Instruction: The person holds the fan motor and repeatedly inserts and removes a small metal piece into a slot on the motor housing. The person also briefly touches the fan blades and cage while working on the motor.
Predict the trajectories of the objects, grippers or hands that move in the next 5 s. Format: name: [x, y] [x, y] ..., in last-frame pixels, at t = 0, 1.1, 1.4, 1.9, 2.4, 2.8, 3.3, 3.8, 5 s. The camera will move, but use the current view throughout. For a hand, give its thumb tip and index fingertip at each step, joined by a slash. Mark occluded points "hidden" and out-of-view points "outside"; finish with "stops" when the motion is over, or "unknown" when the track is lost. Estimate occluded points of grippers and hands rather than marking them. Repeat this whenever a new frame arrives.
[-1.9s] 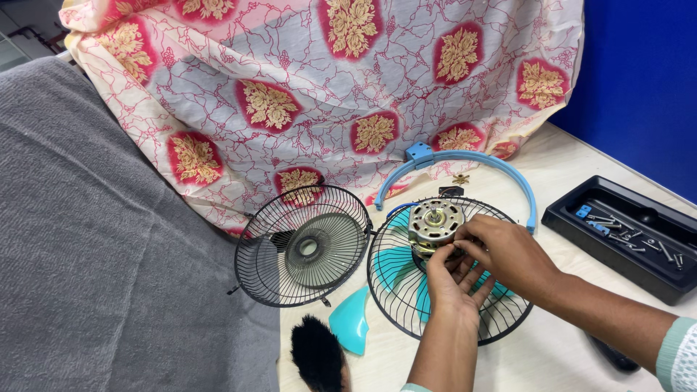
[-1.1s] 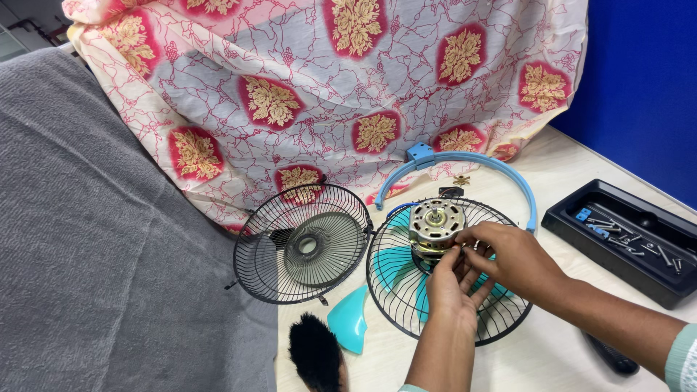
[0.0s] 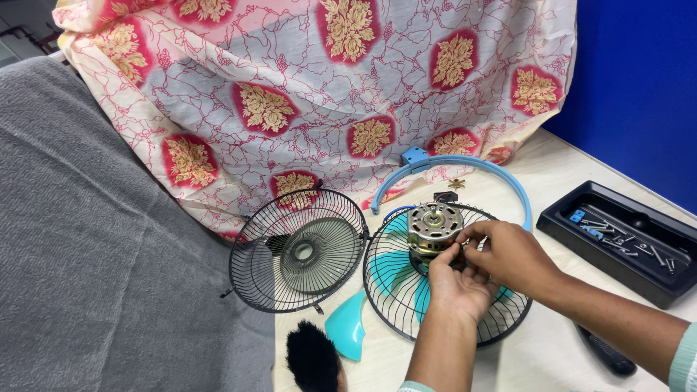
small metal bolt: [479, 246] [463, 249] [463, 250] [464, 252] hidden hidden hidden hidden [458, 250]
left hand: [455, 247]/[471, 239] [452, 246]/[456, 253] [452, 246]/[456, 251] [453, 248]/[460, 252] [451, 245]/[460, 251] [451, 246]/[458, 251] [450, 248]/[456, 253] stops
right hand: [462, 251]/[463, 244] [470, 249]/[467, 240] [462, 248]/[461, 239] [466, 243]/[468, 239] [465, 237]/[482, 237] [462, 239]/[481, 233] [461, 238]/[470, 237] [460, 239]/[470, 235] [457, 244]/[463, 239]

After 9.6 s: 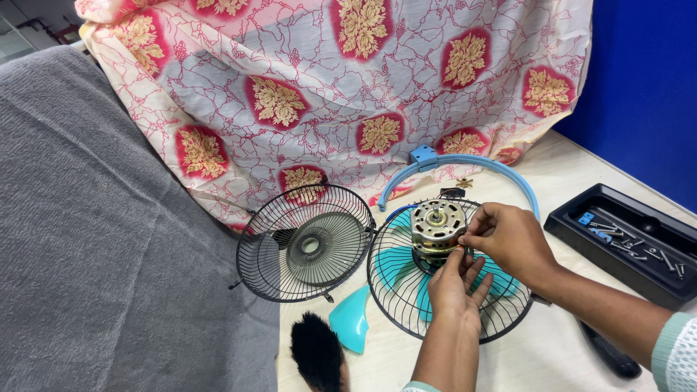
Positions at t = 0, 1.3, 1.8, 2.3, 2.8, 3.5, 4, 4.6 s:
right hand: [464, 241]/[473, 235] [467, 243]/[478, 234] [465, 242]/[471, 234] [465, 241]/[472, 235] [468, 239]/[474, 231] [497, 260]/[498, 247] [477, 268]/[475, 261] [467, 245]/[461, 236]

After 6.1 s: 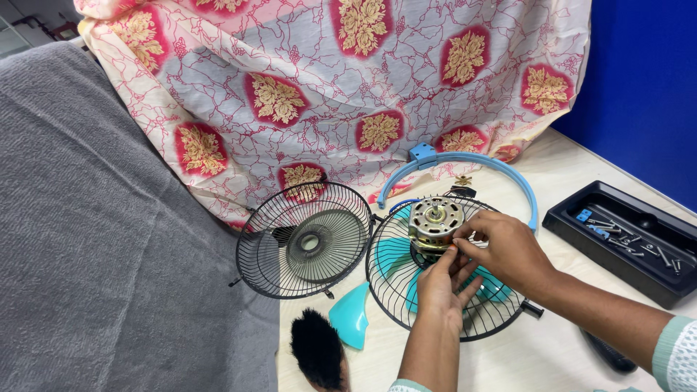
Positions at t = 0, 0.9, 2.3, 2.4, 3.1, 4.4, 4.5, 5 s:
right hand: [459, 246]/[457, 239] [462, 235]/[472, 226] [459, 238]/[469, 226] [460, 237]/[469, 225] [461, 235]/[471, 221] [462, 240]/[459, 231] stops

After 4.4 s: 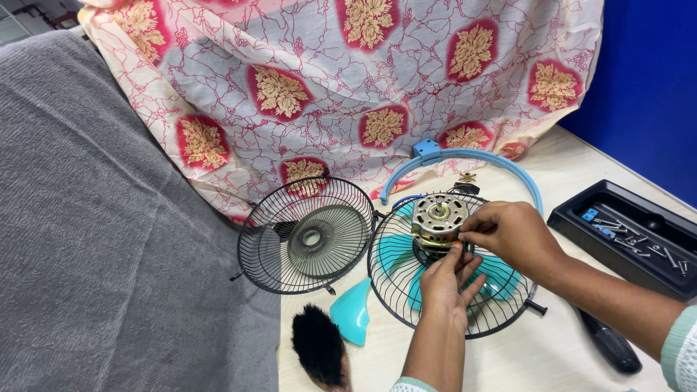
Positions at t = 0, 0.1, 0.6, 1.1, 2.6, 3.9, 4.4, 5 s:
fan motor with wire cage and teal blades: [441, 236] [440, 236] [440, 236] [441, 237] [446, 232] [459, 226] stops
small metal bolt: [466, 246] [465, 246] hidden hidden hidden [629, 233] hidden hidden
left hand: [456, 244]/[467, 250] [455, 244]/[466, 251] [455, 244]/[465, 251] [455, 244]/[466, 251] [458, 244]/[467, 254] [621, 223]/[611, 222] [609, 234]/[605, 225] [607, 234]/[608, 224]
right hand: [466, 239]/[463, 229] [465, 241]/[459, 231] [467, 243]/[459, 231] [460, 242]/[464, 234] [505, 249]/[511, 247] [642, 239]/[637, 231] [625, 236]/[615, 226] [619, 248]/[610, 238]

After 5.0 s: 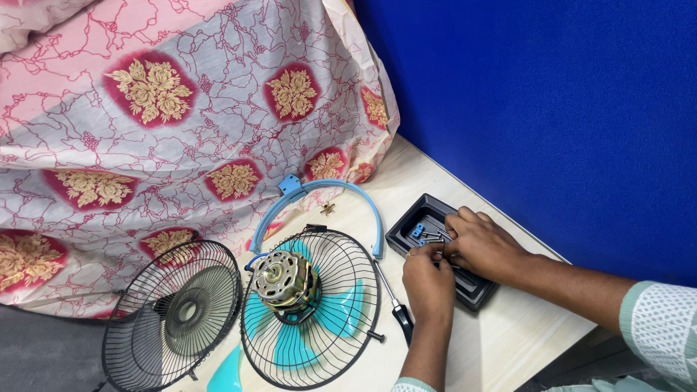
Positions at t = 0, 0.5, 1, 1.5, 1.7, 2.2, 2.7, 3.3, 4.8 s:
small metal bolt: hidden [436, 246] [373, 302] [324, 318] [325, 320] [330, 319] [328, 320] [343, 306] [330, 305]
left hand: [441, 262]/[442, 250] [426, 280]/[422, 266] [326, 314]/[323, 309] [319, 329]/[314, 323] [315, 332]/[311, 326] [318, 331]/[316, 329] [317, 323]/[316, 325] [308, 300]/[329, 311] [312, 308]/[328, 313]
right hand: [458, 269]/[451, 259] [434, 253]/[436, 246] [381, 297]/[380, 290] [338, 323]/[337, 311] [337, 321]/[330, 310] [339, 322]/[336, 311] [335, 325]/[334, 312] [348, 307]/[350, 298] [337, 310]/[339, 303]

